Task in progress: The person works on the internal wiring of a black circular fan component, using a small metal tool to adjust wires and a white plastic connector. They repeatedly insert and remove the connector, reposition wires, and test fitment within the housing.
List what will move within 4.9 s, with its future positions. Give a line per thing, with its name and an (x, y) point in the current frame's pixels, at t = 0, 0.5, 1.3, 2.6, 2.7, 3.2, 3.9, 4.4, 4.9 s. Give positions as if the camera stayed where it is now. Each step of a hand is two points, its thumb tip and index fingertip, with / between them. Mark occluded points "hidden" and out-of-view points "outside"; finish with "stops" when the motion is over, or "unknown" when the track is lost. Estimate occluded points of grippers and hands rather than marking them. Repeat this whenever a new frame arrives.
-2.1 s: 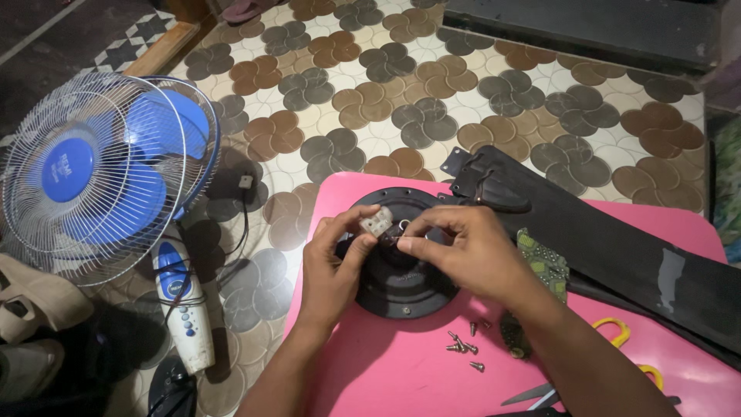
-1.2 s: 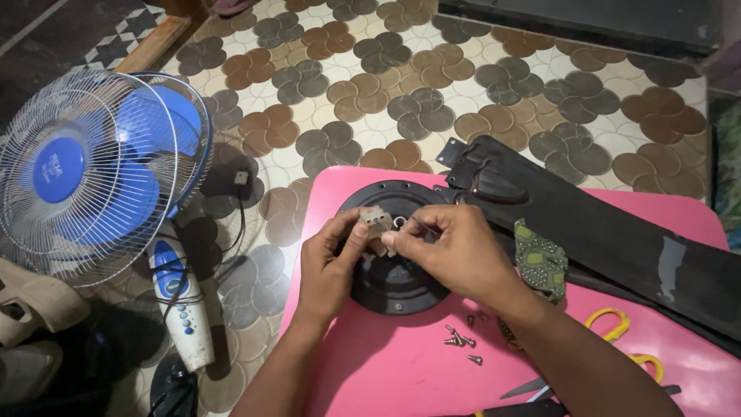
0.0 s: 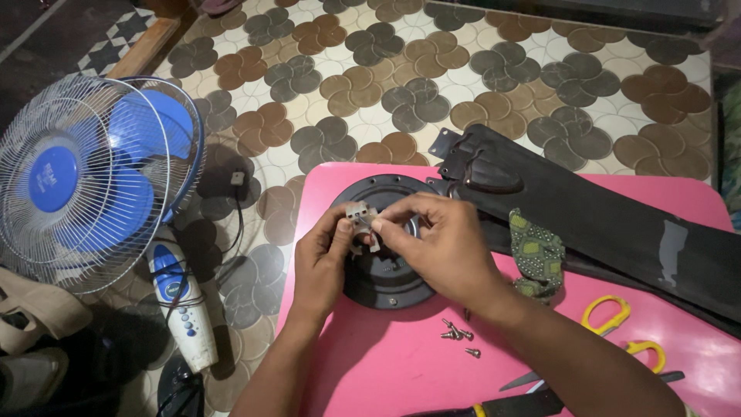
thin metal rod tool: hidden hidden hidden hidden hidden hidden (421, 185) (422, 200) (425, 201)
left hand: (350, 219)/(365, 208) (351, 220)/(358, 204) (357, 224)/(359, 203) (387, 240)/(363, 208) stops
right hand: (383, 226)/(380, 222) (383, 238)/(393, 237) (390, 237)/(399, 238) (392, 220)/(391, 220) (419, 183)/(408, 206) (451, 185)/(420, 199) (414, 199)/(410, 198) (411, 202)/(415, 191) (410, 205)/(413, 195)

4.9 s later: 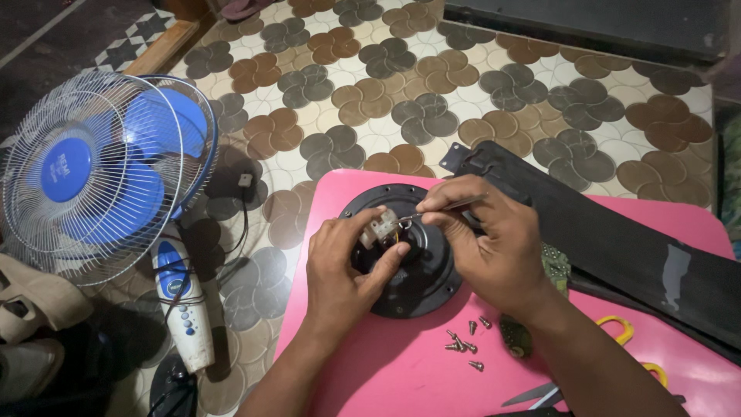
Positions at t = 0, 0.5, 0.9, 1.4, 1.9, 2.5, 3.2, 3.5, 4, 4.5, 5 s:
thin metal rod tool: (445, 208) (447, 210) (447, 209) (449, 208) (451, 212) (453, 217) (447, 220) (444, 214) (440, 204) (408, 360) (408, 360)
right hand: (429, 212)/(433, 203) (431, 216)/(431, 207) (430, 216)/(432, 208) (433, 216)/(432, 207) (445, 224)/(430, 211) (418, 223)/(431, 215) (427, 235)/(420, 223) (431, 235)/(412, 222) (415, 215)/(423, 207) (394, 251)/(379, 231) (450, 358)/(416, 334)

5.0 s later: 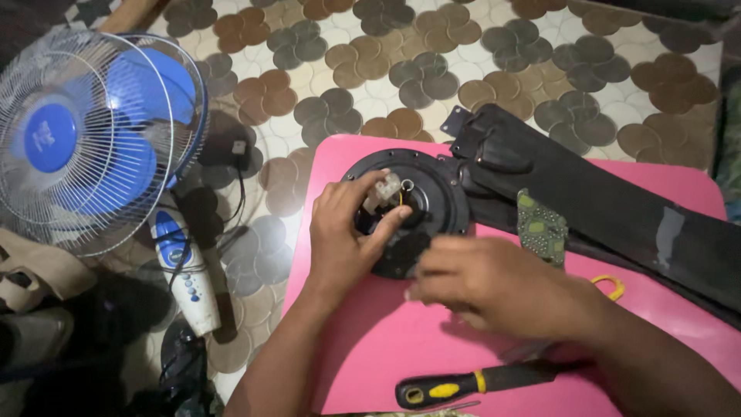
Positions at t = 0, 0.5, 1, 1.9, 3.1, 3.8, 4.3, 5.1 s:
thin metal rod tool: (449, 407) (449, 407) outside (429, 378) (374, 381) (402, 379) (405, 382) (439, 134)
file with black and yellow handle: (509, 376) (531, 385) (528, 386) (538, 365) (536, 377) (529, 368) stops
right hand: (450, 320)/(416, 298) outside/(410, 410) outside/(402, 402) (437, 396)/(445, 378) (396, 390)/(387, 366) (436, 392)/(436, 374) (448, 397)/(442, 387) (418, 164)/(411, 153)

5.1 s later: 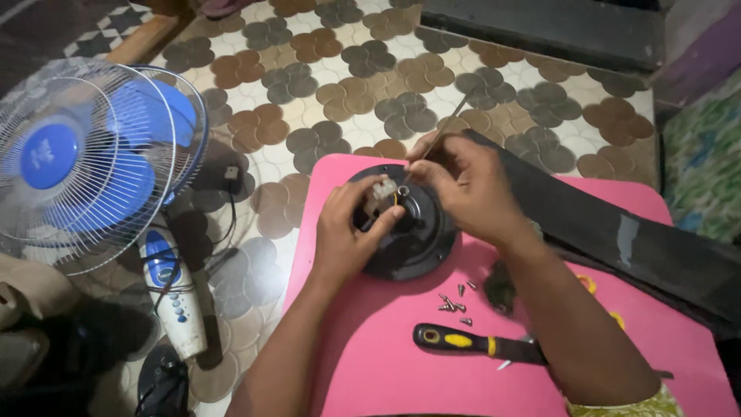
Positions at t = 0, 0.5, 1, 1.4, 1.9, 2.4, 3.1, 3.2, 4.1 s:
thin metal rod tool: (438, 136) (432, 148) (432, 150) (429, 161) (429, 167) (435, 163) (432, 167) (434, 175) (440, 177)
left hand: (400, 212)/(381, 180) (402, 214)/(385, 181) (403, 213)/(385, 180) (403, 215)/(385, 178) (401, 219)/(384, 180) (394, 207)/(382, 182) (396, 210)/(385, 183) (396, 209)/(386, 183) (386, 206)/(379, 181)
right hand: (418, 164)/(412, 155) (414, 172)/(408, 169) (412, 174)/(407, 171) (407, 180)/(408, 172) (404, 177)/(409, 176) (410, 175)/(399, 181) (418, 176)/(425, 162) (417, 182)/(422, 172) (414, 175)/(425, 177)

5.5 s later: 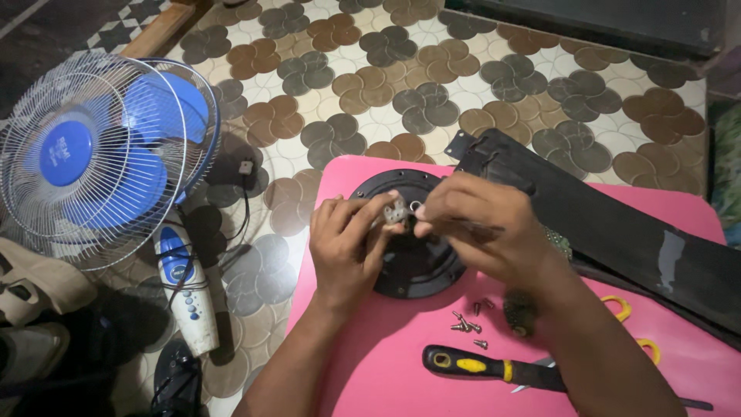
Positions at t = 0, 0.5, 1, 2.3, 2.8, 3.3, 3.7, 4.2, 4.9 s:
thin metal rod tool: (463, 222) (466, 232) (461, 229) (451, 217) (471, 226) (491, 184) (463, 192) (460, 210) (470, 233)
left hand: (395, 225)/(392, 196) (395, 230)/(397, 203) (379, 221)/(383, 197) (382, 226)/(391, 202) (377, 222)/(382, 204) (378, 223)/(382, 195) (379, 222)/(388, 198) (388, 222)/(391, 200) (379, 222)/(387, 205)
right hand: (431, 227)/(427, 217) (427, 229)/(431, 231) (414, 217)/(427, 215) (426, 221)/(431, 210) (418, 215)/(437, 215) (450, 182)/(465, 182) (417, 210)/(424, 204) (424, 224)/(425, 212) (424, 227)/(427, 225)

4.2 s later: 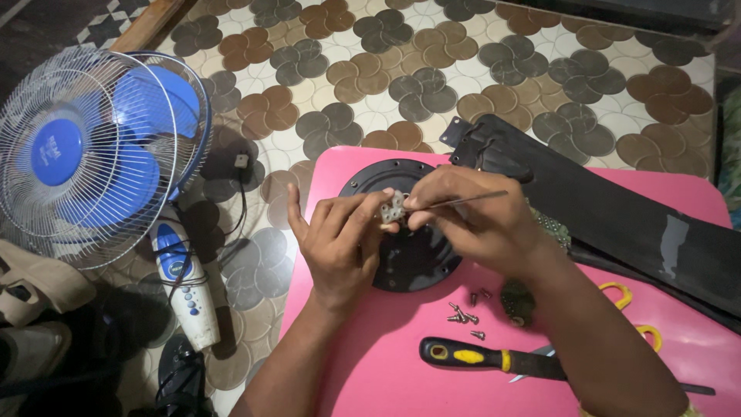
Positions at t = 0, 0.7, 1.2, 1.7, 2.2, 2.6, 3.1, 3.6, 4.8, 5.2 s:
white plastic wire connector: (393, 207) (389, 211) (382, 198) (386, 204) (389, 210) (388, 209) (383, 196) (388, 205) (379, 193) (386, 198)
thin metal rod tool: (456, 202) (467, 225) (468, 184) (460, 182) (456, 219) (465, 218) (483, 174) (458, 192) (468, 182) (491, 269)
left hand: (383, 215)/(386, 192) (375, 215)/(382, 198) (373, 207)/(371, 189) (369, 207)/(374, 190) (381, 212)/(381, 192) (372, 213)/(379, 199) (366, 206)/(372, 184) (375, 207)/(378, 190) (385, 207)/(370, 183) (392, 213)/(376, 191)
right hand: (419, 216)/(419, 204) (420, 220)/(422, 217) (423, 184)/(436, 189) (412, 203)/(415, 193) (413, 220)/(420, 215) (415, 213)/(423, 212) (427, 184)/(434, 181) (409, 206)/(414, 198) (462, 209)/(472, 202) (509, 276)/(508, 257)

